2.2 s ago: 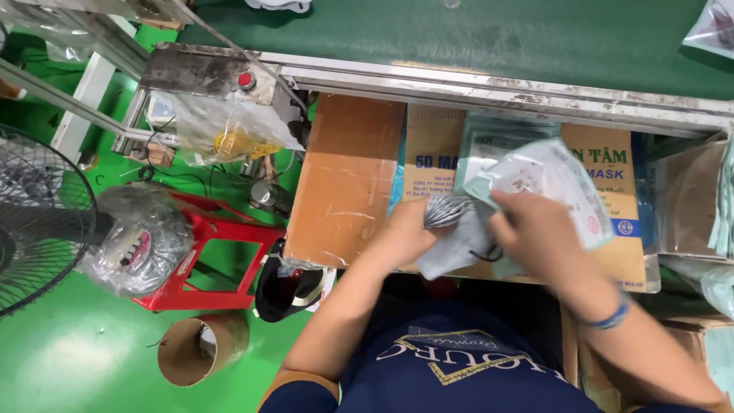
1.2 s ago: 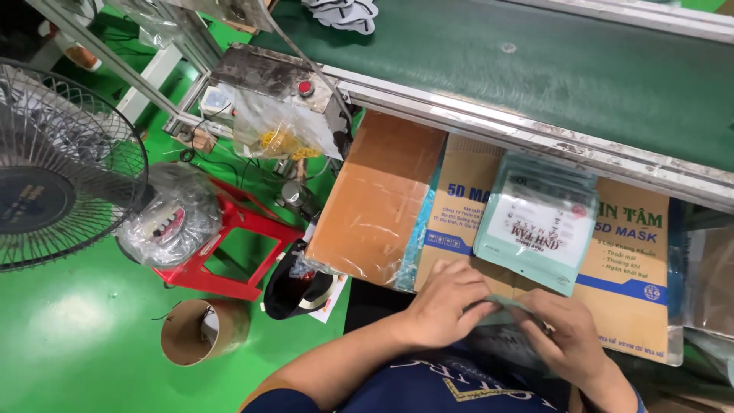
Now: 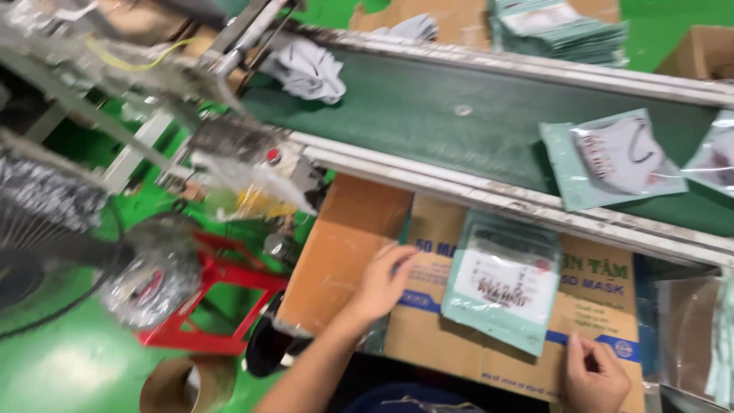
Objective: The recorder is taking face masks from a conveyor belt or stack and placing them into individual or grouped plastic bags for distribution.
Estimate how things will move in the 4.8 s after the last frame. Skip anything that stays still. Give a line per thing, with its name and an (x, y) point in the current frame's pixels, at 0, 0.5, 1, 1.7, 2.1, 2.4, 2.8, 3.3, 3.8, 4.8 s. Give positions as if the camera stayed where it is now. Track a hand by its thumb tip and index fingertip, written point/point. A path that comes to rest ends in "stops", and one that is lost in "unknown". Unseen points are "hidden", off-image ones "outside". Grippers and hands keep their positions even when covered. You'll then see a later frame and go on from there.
bunch of grey face masks: (305, 69) (305, 69) (305, 69) (427, 72) (451, 252) (407, 275) (397, 287) (377, 294) (391, 299) (404, 290)
left hand: (415, 265)/(419, 252) (418, 230)/(420, 215) (418, 168)/(399, 105) (420, 88)/(418, 71) (447, 272)/(417, 201) (389, 319)/(397, 227) (386, 300)/(383, 267) (382, 313)/(375, 255) (393, 313)/(382, 265) (392, 306)/(390, 267)
right hand: (578, 337)/(580, 343) (575, 350)/(579, 350) (569, 353)/(574, 357) (594, 338)/(597, 341) (472, 284)/(483, 256) (427, 293)/(437, 263) (411, 302)/(413, 274) (403, 319)/(406, 263) (403, 319)/(413, 281) (412, 319)/(409, 291)

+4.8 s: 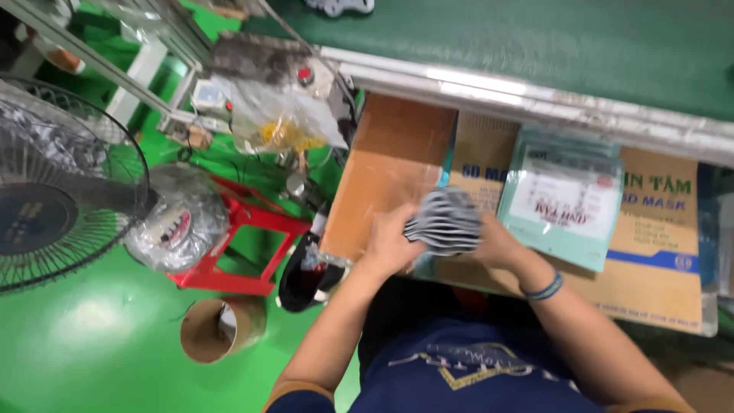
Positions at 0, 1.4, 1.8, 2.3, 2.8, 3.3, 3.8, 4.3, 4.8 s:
mint-green plastic mask bag: (562, 204) (558, 213) (541, 233) (534, 303) (557, 323) (557, 319) (705, 111) outside outside
bunch of grey face masks: (444, 221) (496, 253) (534, 238) (537, 315) (557, 334) (558, 328) (711, 136) outside outside
bunch of grey face masks: (341, 6) (341, 6) (341, 6) (341, 6) (341, 6) (341, 6) (341, 6) outside outside
left hand: (427, 242)/(421, 203) (467, 252)/(494, 233) (491, 254)/(504, 242) (517, 281)/(513, 244) (511, 298)/(513, 292) (495, 302)/(479, 293) (481, 245)/(480, 227) (416, 42)/outside (480, 31)/outside
right hand: (446, 254)/(441, 226) (546, 247)/(538, 230) (490, 284)/(490, 246) (539, 280)/(535, 273) (582, 303)/(573, 288) (599, 305)/(589, 293) (693, 214)/(684, 202) (678, 225)/(672, 217) (553, 193)/(599, 138)

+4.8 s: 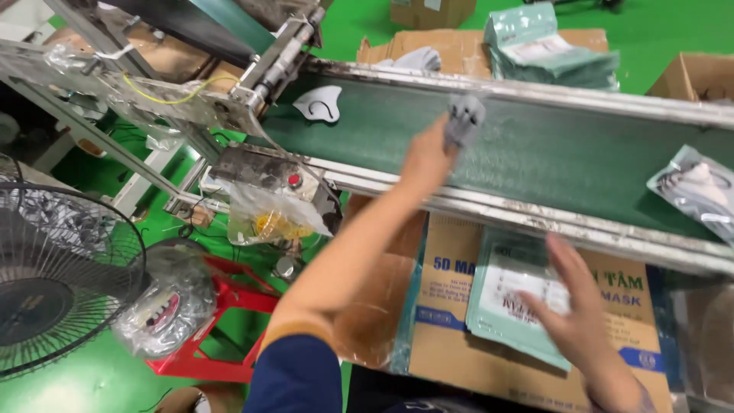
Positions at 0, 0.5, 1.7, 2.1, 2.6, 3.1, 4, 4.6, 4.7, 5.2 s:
mint-green plastic mask bag: (518, 298) (518, 298) (518, 298) (518, 298) (518, 298) (518, 298) (518, 298) (518, 298) (525, 311) (516, 334)
bunch of grey face masks: (463, 119) (431, 331) (402, 322) (406, 334) (407, 330) (400, 317) (443, 313) (497, 412) outside (487, 361)
left hand: (450, 146)/(446, 120) (420, 344)/(418, 285) (391, 336)/(394, 324) (402, 351)/(399, 301) (407, 354)/(398, 293) (399, 337)/(397, 311) (407, 384)/(403, 296) (461, 397)/(485, 379) (471, 406)/(484, 394) (455, 357)/(467, 344)
right hand: (517, 294)/(551, 248) (437, 347)/(444, 292) (461, 326)/(455, 278) (414, 348)/(418, 292) (422, 347)/(416, 311) (440, 343)/(440, 286) (437, 343)/(433, 333) (520, 360)/(522, 350) (525, 356)/(527, 349) (519, 342)/(506, 328)

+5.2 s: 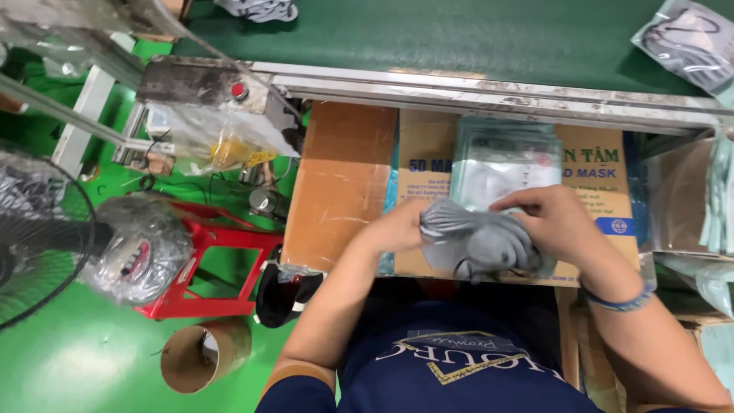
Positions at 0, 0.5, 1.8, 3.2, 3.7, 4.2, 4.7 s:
mint-green plastic mask bag: (507, 201) (508, 194) (655, 66) (672, 47) stops
bunch of grey face masks: (479, 239) (495, 197) (667, 85) (676, 48) stops
bunch of grey face masks: (257, 9) (257, 9) (257, 9) (400, 213) (399, 244) (431, 233) (438, 245)
left hand: (448, 242)/(458, 229) (459, 223)/(468, 210) (457, 62)/(444, 12) (391, 233)/(389, 210) (402, 258)/(393, 218) (413, 283)/(398, 211) (419, 252)/(427, 213)
right hand: (509, 217)/(496, 206) (465, 242)/(468, 204) (619, 167)/(618, 157) (413, 244)/(415, 186) (417, 254)/(413, 206) (435, 269)/(426, 249) (516, 235)/(514, 220)

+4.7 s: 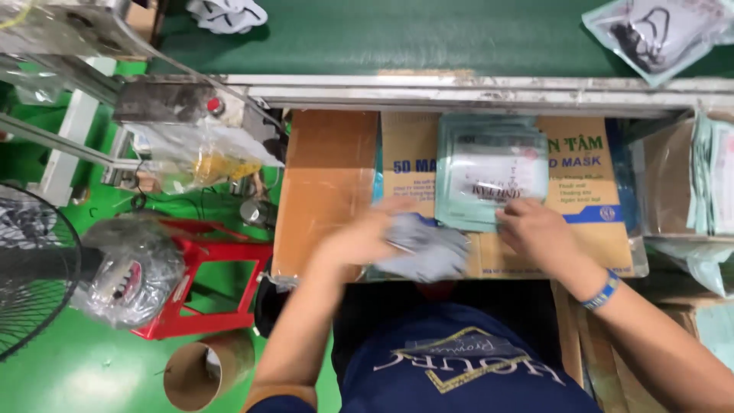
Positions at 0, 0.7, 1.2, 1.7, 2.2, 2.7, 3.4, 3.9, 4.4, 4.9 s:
mint-green plastic mask bag: (491, 178) (483, 192) (470, 194) (467, 228) (456, 404) (520, 375) (677, 92) (725, 4) stops
bunch of grey face masks: (422, 247) (442, 241) (434, 215) (465, 238) (466, 408) (513, 355) (662, 97) (719, 0) stops
bunch of grey face masks: (227, 14) (227, 14) (227, 14) (227, 14) (227, 14) (227, 14) (227, 14) (227, 14) outside outside
left hand: (407, 254)/(412, 214) (425, 237)/(438, 221) (434, 211)/(434, 197) (447, 234)/(464, 225) (473, 301)/(466, 291) (483, 284)/(479, 274) (443, 208)/(433, 168) (403, 201)/(399, 183) (330, 44)/outside (384, 13)/outside
right hand: (502, 229)/(500, 214) (490, 207)/(475, 197) (446, 237)/(445, 194) (443, 273)/(434, 228) (492, 311)/(472, 281) (514, 273)/(508, 265) unknown

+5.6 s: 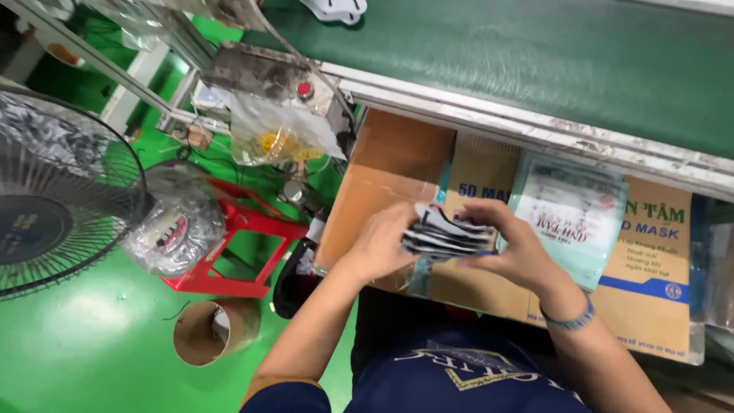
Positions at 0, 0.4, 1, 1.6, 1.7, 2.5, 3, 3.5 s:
mint-green plastic mask bag: (568, 220) (568, 220) (568, 220) (566, 210) (569, 203) (604, 235) (528, 324) (588, 311)
bunch of grey face masks: (447, 235) (432, 244) (453, 242) (525, 309) (519, 313) (517, 233) (520, 340) (558, 319)
left hand: (429, 252)/(428, 216) (430, 251)/(426, 213) (435, 293)/(430, 206) (506, 306)/(522, 291) (495, 301)/(520, 290) (501, 230)/(497, 220) (495, 356)/(504, 346) (509, 296)/(513, 285)
right hand: (461, 263)/(468, 207) (444, 255)/(445, 207) (456, 270)/(452, 243) (547, 254)/(547, 246) (555, 252)/(554, 239) (514, 254)/(526, 214) (524, 314)/(527, 274) (539, 308)/(532, 296)

